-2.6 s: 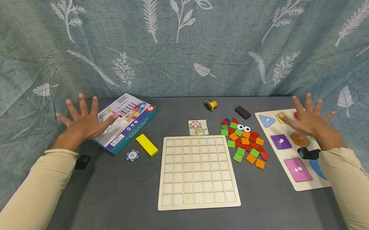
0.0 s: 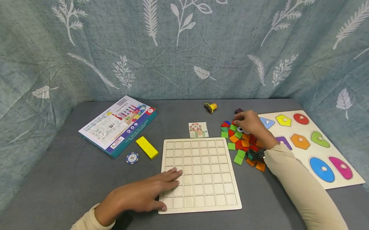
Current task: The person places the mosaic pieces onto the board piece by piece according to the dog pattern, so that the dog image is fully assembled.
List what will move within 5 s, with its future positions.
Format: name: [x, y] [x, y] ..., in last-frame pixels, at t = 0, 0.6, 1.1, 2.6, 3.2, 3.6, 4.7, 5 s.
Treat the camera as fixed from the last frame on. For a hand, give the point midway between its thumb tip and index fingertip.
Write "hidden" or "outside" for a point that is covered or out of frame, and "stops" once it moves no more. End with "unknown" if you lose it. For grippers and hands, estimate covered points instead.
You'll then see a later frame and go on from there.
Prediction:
red quarter-circle mosaic piece: [235, 122] [234, 121] [233, 116] [191, 138] [179, 141] [178, 143] stops
right hand: [225, 120] [224, 122] [223, 117] [184, 136] [173, 139] [171, 140] [171, 140] [177, 136]

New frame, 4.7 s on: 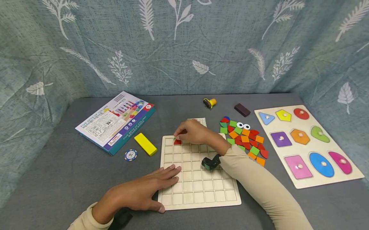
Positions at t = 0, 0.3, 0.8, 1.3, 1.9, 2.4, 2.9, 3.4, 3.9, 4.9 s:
right hand: [170, 137] [175, 133] [189, 125] [204, 121] [224, 123] [234, 126] [235, 128] [233, 129] stops

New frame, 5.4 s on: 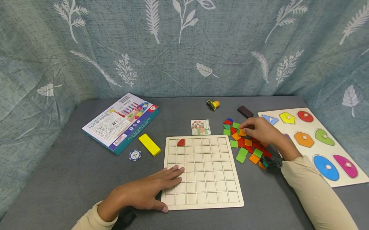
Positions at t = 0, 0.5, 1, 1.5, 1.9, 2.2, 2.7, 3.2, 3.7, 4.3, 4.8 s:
orange square mosaic piece: [242, 133] [232, 131] [220, 131] [206, 135] [199, 136] [194, 138] [188, 139] stops
right hand: [232, 129] [222, 127] [211, 128] [198, 131] [190, 132] [185, 135] [180, 135] [181, 137] stops

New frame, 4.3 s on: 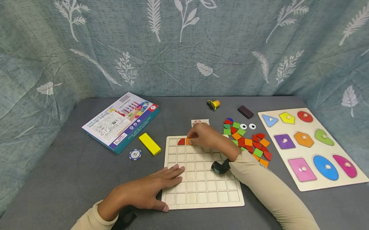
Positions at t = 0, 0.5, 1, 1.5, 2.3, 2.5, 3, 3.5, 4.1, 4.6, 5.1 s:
right hand: [181, 140] [182, 139] [181, 140] [185, 135] [202, 124] [207, 123] [218, 124] [225, 126] [224, 128] [225, 129] [225, 124]

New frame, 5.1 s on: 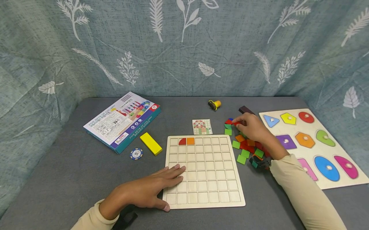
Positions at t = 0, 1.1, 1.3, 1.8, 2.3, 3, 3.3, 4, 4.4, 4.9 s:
red quarter-circle mosaic piece: [235, 123] [229, 126] [229, 124] [222, 128] [216, 131] [205, 136] [200, 139] [198, 140] stops
right hand: [226, 124] [218, 126] [217, 124] [213, 126] [207, 129] [196, 133] [192, 136] [189, 137] [190, 139] [193, 134]

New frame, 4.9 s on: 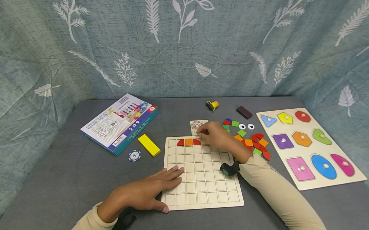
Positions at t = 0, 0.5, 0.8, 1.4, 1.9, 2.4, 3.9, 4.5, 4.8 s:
red quarter-circle mosaic piece: [227, 123] [227, 123] [227, 123] [227, 123] [226, 123] [227, 124] [224, 121] [216, 124] [209, 125]
right hand: [191, 134] [202, 126] [206, 124] [217, 121] [217, 122] [217, 124] [216, 120] [208, 123] [201, 124]

